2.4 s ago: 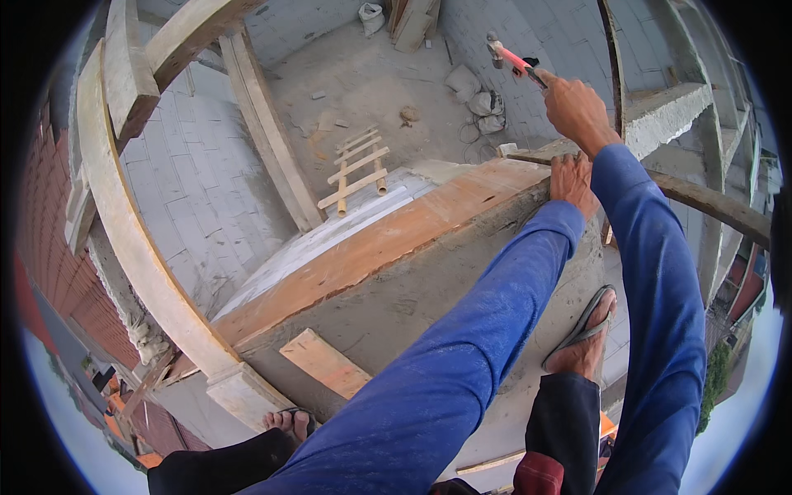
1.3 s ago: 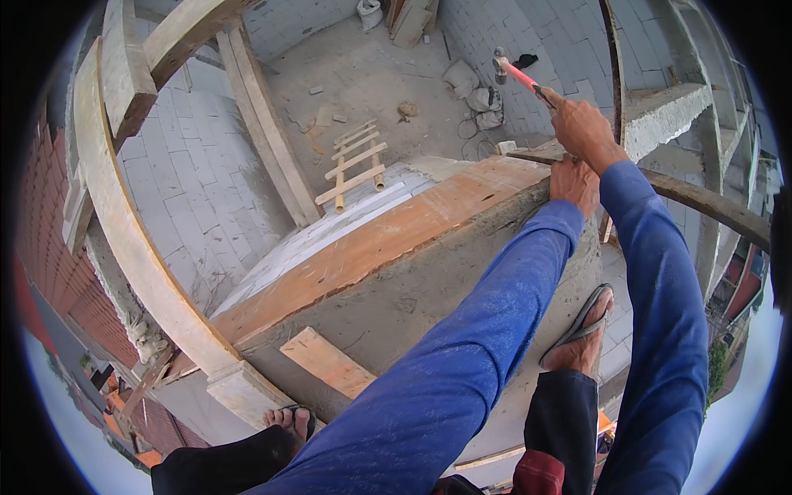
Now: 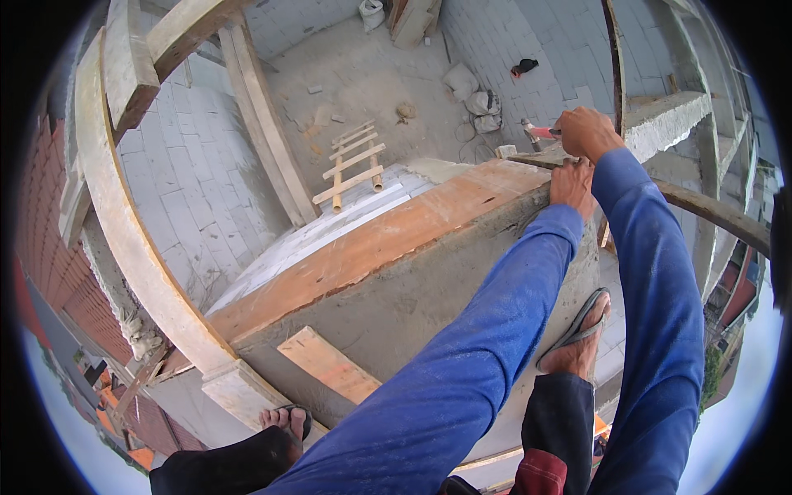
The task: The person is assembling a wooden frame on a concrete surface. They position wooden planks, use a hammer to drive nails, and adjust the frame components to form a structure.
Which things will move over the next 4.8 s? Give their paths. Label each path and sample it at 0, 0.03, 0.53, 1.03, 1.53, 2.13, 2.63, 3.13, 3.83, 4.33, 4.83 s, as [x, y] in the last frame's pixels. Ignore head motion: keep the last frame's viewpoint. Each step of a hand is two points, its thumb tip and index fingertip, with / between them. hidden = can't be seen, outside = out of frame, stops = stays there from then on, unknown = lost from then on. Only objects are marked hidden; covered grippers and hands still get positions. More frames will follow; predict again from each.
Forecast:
red-handled hammer: [544, 132] [547, 130] [520, 104] [529, 117] [545, 82] [253, 267] [234, 346] [297, 362] [385, 363] [364, 379] [364, 373]
short wooden plank: [346, 376] [346, 376] [346, 376] [346, 376] [346, 376] [346, 376] [346, 376] [346, 376] [346, 376] [346, 376] [326, 431]
left hand: [592, 180]/[587, 171] [592, 180]/[588, 171] [587, 183]/[584, 173] [587, 182]/[583, 172] [593, 188]/[582, 168] [178, 237]/[153, 205] [194, 277]/[148, 274] [189, 289]/[174, 289] [198, 320]/[191, 316] [211, 340]/[207, 336] [205, 340]/[203, 336]
right hand: [575, 134]/[560, 124] [575, 129]/[558, 119] [558, 126]/[545, 116] [565, 130]/[559, 121] [588, 151]/[590, 129] [253, 304]/[262, 281] [247, 377]/[261, 351] [299, 390]/[322, 367] [374, 382]/[393, 377] [366, 394]/[381, 385] [362, 395]/[390, 370]

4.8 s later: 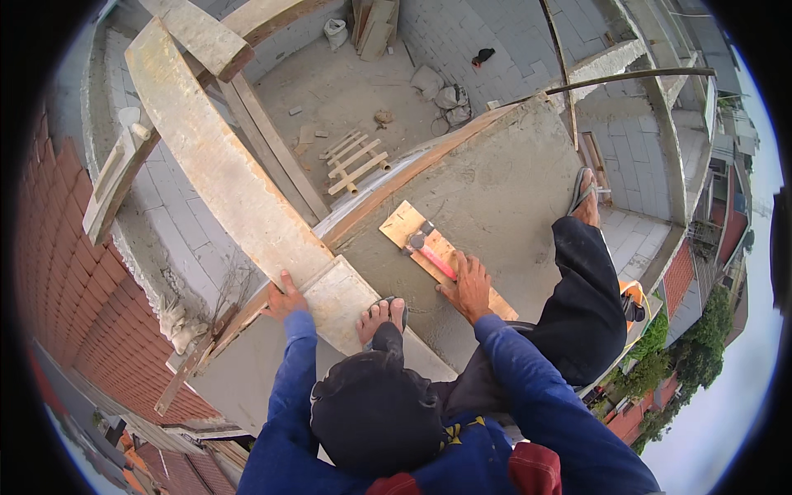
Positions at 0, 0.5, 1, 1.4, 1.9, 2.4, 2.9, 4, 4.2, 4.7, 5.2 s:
red-handled hammer: [439, 265] [438, 263] [466, 247] [485, 237] [477, 218] [479, 213] [478, 214] [463, 228] [463, 228] [476, 208] [477, 210]
short wooden plank: [447, 261] [449, 265] [478, 241] [492, 231] [481, 213] [482, 210] [481, 212] [471, 237] [475, 229] [493, 207] [494, 207]
right hand: [440, 289]/[461, 254] [439, 285]/[462, 254] [470, 267]/[493, 235] [491, 257]/[509, 220] [480, 238]/[500, 206] [474, 228]/[497, 203] [471, 230]/[494, 204] [457, 245]/[480, 222] [461, 243]/[483, 219] [482, 223]/[488, 196] [481, 221]/[483, 202]

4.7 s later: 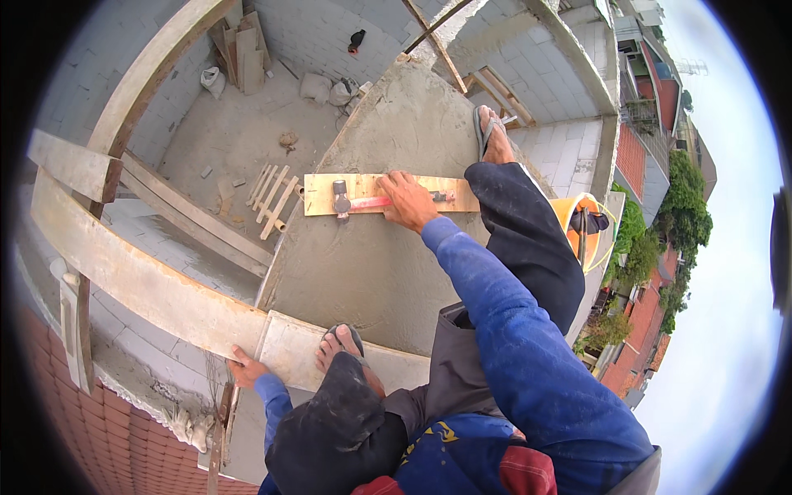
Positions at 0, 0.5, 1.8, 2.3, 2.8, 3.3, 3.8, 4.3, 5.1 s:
red-handled hammer: [376, 202] [380, 203] [402, 174] [402, 172] [382, 175] [308, 187] [375, 179] [382, 161] [371, 217]
short wooden plank: [391, 193] [394, 190] [418, 159] [413, 161] [397, 161] stops
left hand: [233, 346]/[232, 354] [236, 341]/[237, 349] [234, 342]/[235, 350] [238, 343]/[239, 350] [242, 339]/[241, 347] [335, 405]/[338, 415] [383, 341]/[363, 335] [353, 325]/[342, 329] [369, 386]/[379, 383]
right hand: [389, 213]/[382, 184] [389, 211]/[382, 191] [410, 180]/[404, 163] [415, 178]/[408, 162] [396, 176]/[397, 161] [324, 190]/[325, 174] [381, 182]/[382, 167] [393, 161]/[386, 143] [301, 342]/[246, 338]

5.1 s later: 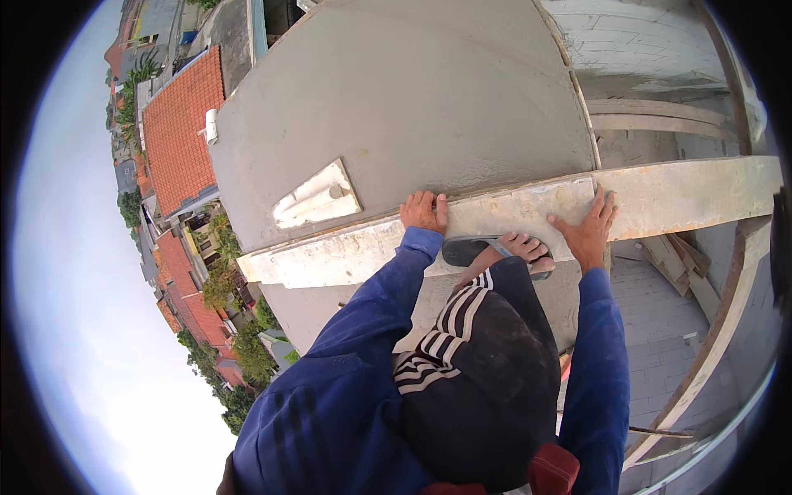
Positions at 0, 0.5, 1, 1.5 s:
left hand: [442, 197]/[435, 205] [403, 206]/[363, 218] [389, 229]/[342, 248] [394, 229]/[345, 249]

